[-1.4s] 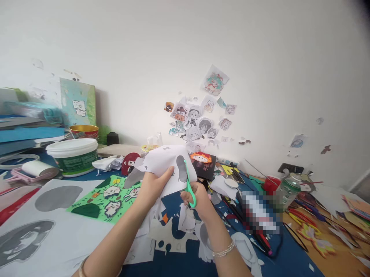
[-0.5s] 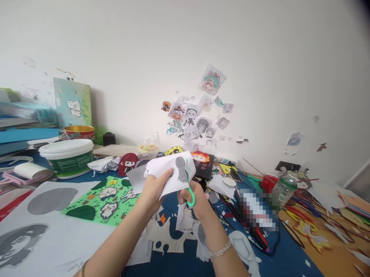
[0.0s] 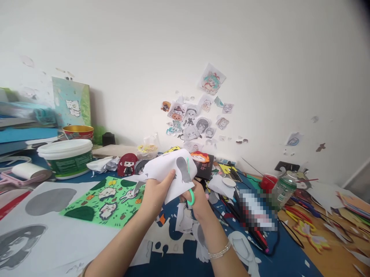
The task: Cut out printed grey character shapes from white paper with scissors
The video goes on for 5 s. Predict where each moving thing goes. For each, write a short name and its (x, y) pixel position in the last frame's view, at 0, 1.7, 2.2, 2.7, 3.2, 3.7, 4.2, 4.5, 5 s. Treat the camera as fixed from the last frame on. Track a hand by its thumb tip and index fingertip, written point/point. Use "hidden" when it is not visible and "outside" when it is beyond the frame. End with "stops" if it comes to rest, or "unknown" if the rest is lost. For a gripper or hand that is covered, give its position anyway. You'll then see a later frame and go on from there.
white paper sheet with grey printed shapes: (168, 173) (176, 174) (176, 173) (172, 172) (171, 173) (169, 172) (172, 183) stops
left hand: (175, 169)/(169, 169) (181, 174)/(177, 181) (180, 173)/(175, 177) (176, 174)/(171, 174) (172, 175)/(168, 176) (172, 172)/(167, 170) (175, 182)/(171, 180) (174, 182)/(168, 181) (175, 184)/(171, 179)
right hand: (174, 191)/(178, 187) (183, 178)/(183, 170) (182, 183)/(185, 168) (181, 190)/(183, 178) (181, 191)/(183, 181) (190, 205)/(184, 200) stops

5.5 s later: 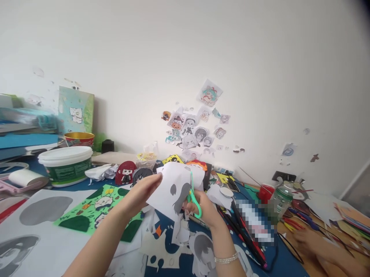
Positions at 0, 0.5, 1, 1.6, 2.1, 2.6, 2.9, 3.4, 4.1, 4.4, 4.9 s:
green-handled scissors: (193, 198) (187, 197) (186, 197) (187, 195) (187, 198) (185, 200) (186, 200) (184, 200) (183, 203) (185, 199) (184, 199)
white paper sheet with grey printed shapes: (175, 189) (173, 186) (170, 182) (176, 181) (177, 182) (177, 184) (178, 184) (174, 179) (175, 181) (178, 175) (184, 176)
left hand: (166, 175)/(169, 183) (188, 202)/(185, 208) (180, 192)/(178, 185) (177, 188)/(175, 182) unknown
right hand: (186, 205)/(182, 203) (177, 201)/(175, 199) (177, 208)/(172, 198) (178, 205)/(174, 198) (177, 207)/(176, 203) (176, 214)/(175, 188) (175, 214)/(173, 195) (175, 211)/(171, 205) (176, 213)/(172, 208) (175, 211)/(173, 203) (174, 212)/(173, 203)

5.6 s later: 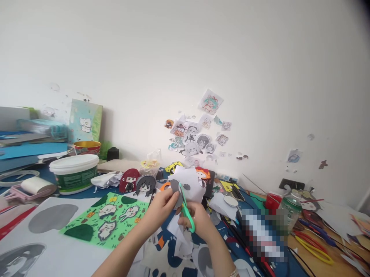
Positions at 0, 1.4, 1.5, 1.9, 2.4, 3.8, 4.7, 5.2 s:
white paper sheet with grey printed shapes: (188, 185) (188, 189) (188, 189) (189, 188) (189, 189) (188, 192) (185, 193) (182, 204)
right hand: (175, 226)/(176, 216) (178, 220)/(173, 213) (178, 219)/(174, 213) (180, 218)/(175, 214) (183, 219)/(174, 214) (178, 216)/(183, 217) (174, 217)/(181, 215) (178, 215)/(177, 209)

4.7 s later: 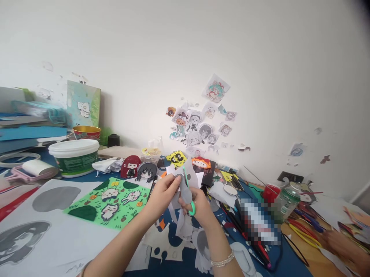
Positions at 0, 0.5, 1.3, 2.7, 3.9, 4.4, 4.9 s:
green-handled scissors: (190, 196) (189, 191) (197, 184) (188, 194) (188, 192) stops
white paper sheet with grey printed shapes: (187, 181) (183, 191) (165, 217) (170, 237) (170, 240) stops
left hand: (181, 176)/(172, 188) (183, 180)/(173, 192) (179, 177)/(175, 185) (184, 182)/(179, 191) (184, 182)/(180, 194) (184, 182)/(181, 193) (184, 184)/(181, 177)
right hand: (175, 203)/(181, 201) (179, 201)/(177, 195) (186, 186)/(187, 184) (175, 206)/(176, 198) (179, 200)/(178, 196) stops

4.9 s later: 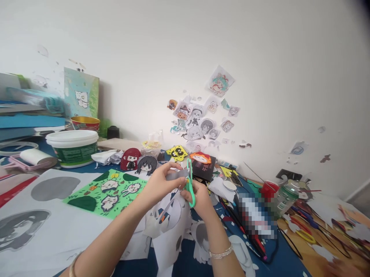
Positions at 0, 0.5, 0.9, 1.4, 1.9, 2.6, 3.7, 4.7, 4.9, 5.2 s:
grey hair-shaped paper cutout: (176, 175) (175, 174) (171, 167) (173, 166) (176, 168) (177, 171) (180, 175) (187, 176) (187, 176) (183, 167)
left hand: (185, 178)/(182, 171) (188, 173)/(186, 179) (181, 169)/(178, 181) (177, 171)/(170, 180) (178, 172)/(174, 181) (180, 174)/(175, 183) (183, 172)/(180, 176) (185, 177)/(182, 183) (184, 176)/(182, 181) (182, 174)/(179, 178)
right hand: (180, 191)/(179, 189) (180, 186)/(181, 188) (175, 192)/(178, 193) (173, 199)/(175, 196) (175, 202)/(176, 200) (175, 201)/(177, 197) (185, 192)/(182, 188) (186, 192)/(184, 187) stops

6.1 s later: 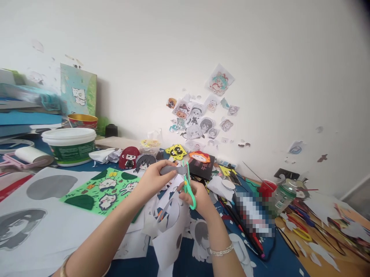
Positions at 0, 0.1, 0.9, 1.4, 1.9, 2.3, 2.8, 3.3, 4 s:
green-handled scissors: (189, 187) (187, 188) (181, 201) (181, 205) (181, 205) (180, 205) (180, 205) (180, 204) (182, 199)
white paper sheet with grey printed shapes: (170, 232) (171, 232) (169, 256) stops
grey hair-shaped paper cutout: (174, 170) (175, 170) (171, 181) (171, 184) (170, 185) (170, 186) (170, 185) (169, 183) (169, 174)
left hand: (178, 171)/(176, 170) (176, 171)/(173, 168) (170, 171)/(172, 173) (171, 175)/(173, 179) (171, 175)/(174, 179) (171, 175)/(173, 179) (171, 175)/(173, 179) (170, 174)/(173, 177) (169, 169)/(173, 169)
right hand: (178, 195)/(179, 191) (177, 198)/(178, 193) (175, 225)/(176, 218) (175, 228)/(176, 222) (174, 226)/(174, 221) (174, 227)/(175, 221) (174, 227)/(176, 221) (173, 223)/(176, 219) (175, 218)/(176, 212)

